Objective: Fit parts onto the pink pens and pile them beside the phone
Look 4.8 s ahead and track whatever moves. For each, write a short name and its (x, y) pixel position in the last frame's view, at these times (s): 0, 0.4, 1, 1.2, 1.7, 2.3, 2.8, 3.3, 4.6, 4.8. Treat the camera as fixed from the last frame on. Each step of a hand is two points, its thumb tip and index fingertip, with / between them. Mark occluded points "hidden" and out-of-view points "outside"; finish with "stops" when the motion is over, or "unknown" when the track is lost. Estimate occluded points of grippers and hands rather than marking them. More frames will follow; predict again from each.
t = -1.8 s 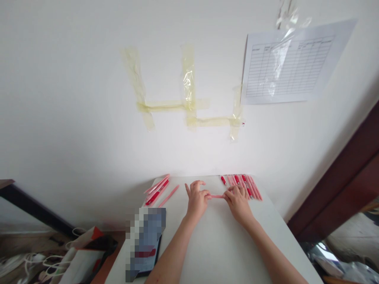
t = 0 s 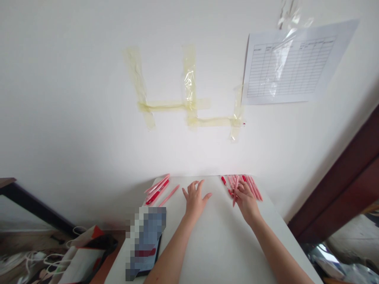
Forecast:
pink pen: (236, 192) (239, 194) (239, 197) (240, 196) (240, 196) (240, 194) (236, 191) (226, 188) stops
left hand: (208, 194)/(204, 181) (205, 196)/(204, 186) (206, 197)/(204, 190) stops
right hand: (236, 189)/(237, 180) (251, 181)/(242, 190) (250, 185)/(249, 195) (252, 183)/(249, 194) (251, 184)/(249, 194) (251, 182)/(247, 192) (235, 192)/(237, 183) (227, 192)/(225, 183) (231, 192)/(231, 194) (231, 191)/(232, 192)

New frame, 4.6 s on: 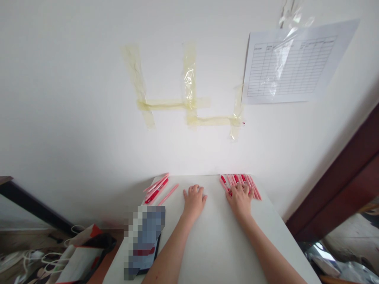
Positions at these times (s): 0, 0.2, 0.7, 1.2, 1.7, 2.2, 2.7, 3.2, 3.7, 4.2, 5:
pink pen: (169, 194) (169, 194) (169, 194) (169, 194) (167, 197) (167, 196) (203, 196) (204, 197) (209, 197) stops
left hand: (205, 196)/(204, 190) (205, 196)/(204, 190) (205, 196)/(203, 190) (203, 195)/(203, 189) (176, 189)/(177, 188) (175, 189)/(176, 186) (210, 197)/(213, 196) (203, 199)/(204, 196) (209, 199)/(210, 196) (208, 195)/(209, 193) (206, 195)/(210, 195)
right hand: (229, 191)/(230, 193) (230, 190)/(231, 192) (229, 189)/(232, 190) (225, 191)/(226, 189) (222, 194)/(221, 192) (224, 194)/(223, 192) (224, 194)/(223, 192) (222, 195)/(220, 191) (219, 197)/(217, 197) (221, 195)/(221, 195) (221, 195)/(222, 199)

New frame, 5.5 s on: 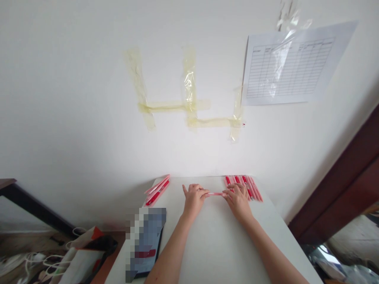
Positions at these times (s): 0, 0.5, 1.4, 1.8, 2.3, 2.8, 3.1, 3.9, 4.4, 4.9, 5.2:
pink pen: (211, 194) (211, 195) (212, 194) (212, 194) (211, 194) (210, 194) (210, 194) (200, 192) (200, 195) (199, 196) (195, 194)

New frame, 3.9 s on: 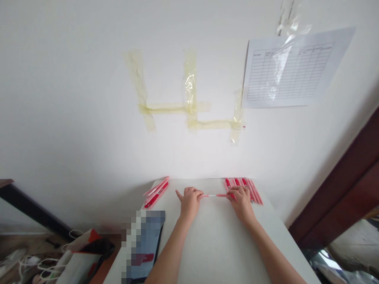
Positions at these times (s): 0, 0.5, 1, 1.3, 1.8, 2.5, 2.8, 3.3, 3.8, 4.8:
pink pen: (200, 195) (199, 198) (199, 199) (195, 196) stops
left hand: (201, 195)/(204, 195) (201, 199)/(204, 196) (208, 201)/(210, 200) (203, 199)/(205, 197) (200, 198)/(203, 197) (200, 197)/(201, 196) (201, 198)/(203, 193) (211, 202)/(213, 200) (206, 200)/(208, 200) (207, 201)/(208, 200)

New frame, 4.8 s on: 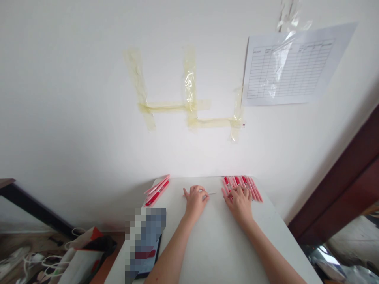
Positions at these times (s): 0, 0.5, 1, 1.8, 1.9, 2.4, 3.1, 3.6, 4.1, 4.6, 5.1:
thin white pen refill: (208, 194) (208, 193) (208, 194) (208, 194) (208, 194) (208, 194) (213, 195) (214, 198) (216, 196) (218, 194) (217, 191)
left hand: (207, 198)/(209, 198) (213, 201)/(214, 201) (210, 200)/(212, 199) (200, 196)/(202, 194) (200, 196)/(202, 195) (200, 195)/(203, 195) (204, 196)/(207, 196) (204, 197)/(206, 196) (202, 198)/(202, 192) (199, 199)/(200, 194) (190, 197)/(196, 195)
right hand: (226, 194)/(229, 198) (220, 201)/(217, 198) (221, 199)/(220, 198) (224, 197)/(224, 198) (224, 198)/(224, 199) (223, 197)/(224, 197) (221, 197)/(220, 196) (221, 199)/(221, 198) (223, 200)/(224, 203) stops

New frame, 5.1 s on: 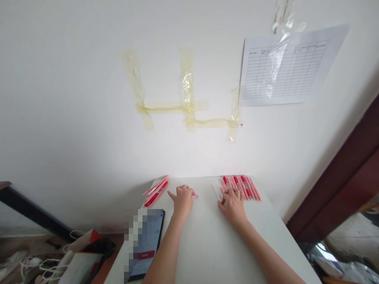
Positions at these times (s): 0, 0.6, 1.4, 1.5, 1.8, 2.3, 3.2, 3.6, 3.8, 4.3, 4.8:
pink pen: (189, 196) (202, 197) (210, 196) (209, 195) (209, 194) stops
left hand: (188, 197)/(195, 195) (205, 200)/(206, 199) (204, 198)/(205, 195) (204, 196)/(204, 194) (206, 195)/(206, 193) (206, 192)/(208, 191) (203, 189)/(205, 189) (200, 188)/(202, 188) stops
right hand: (221, 200)/(223, 204) (219, 199)/(216, 194) (220, 197)/(218, 196) (219, 198)/(217, 197) (220, 199)/(217, 197) (220, 201)/(217, 197) (219, 198)/(217, 198) stops

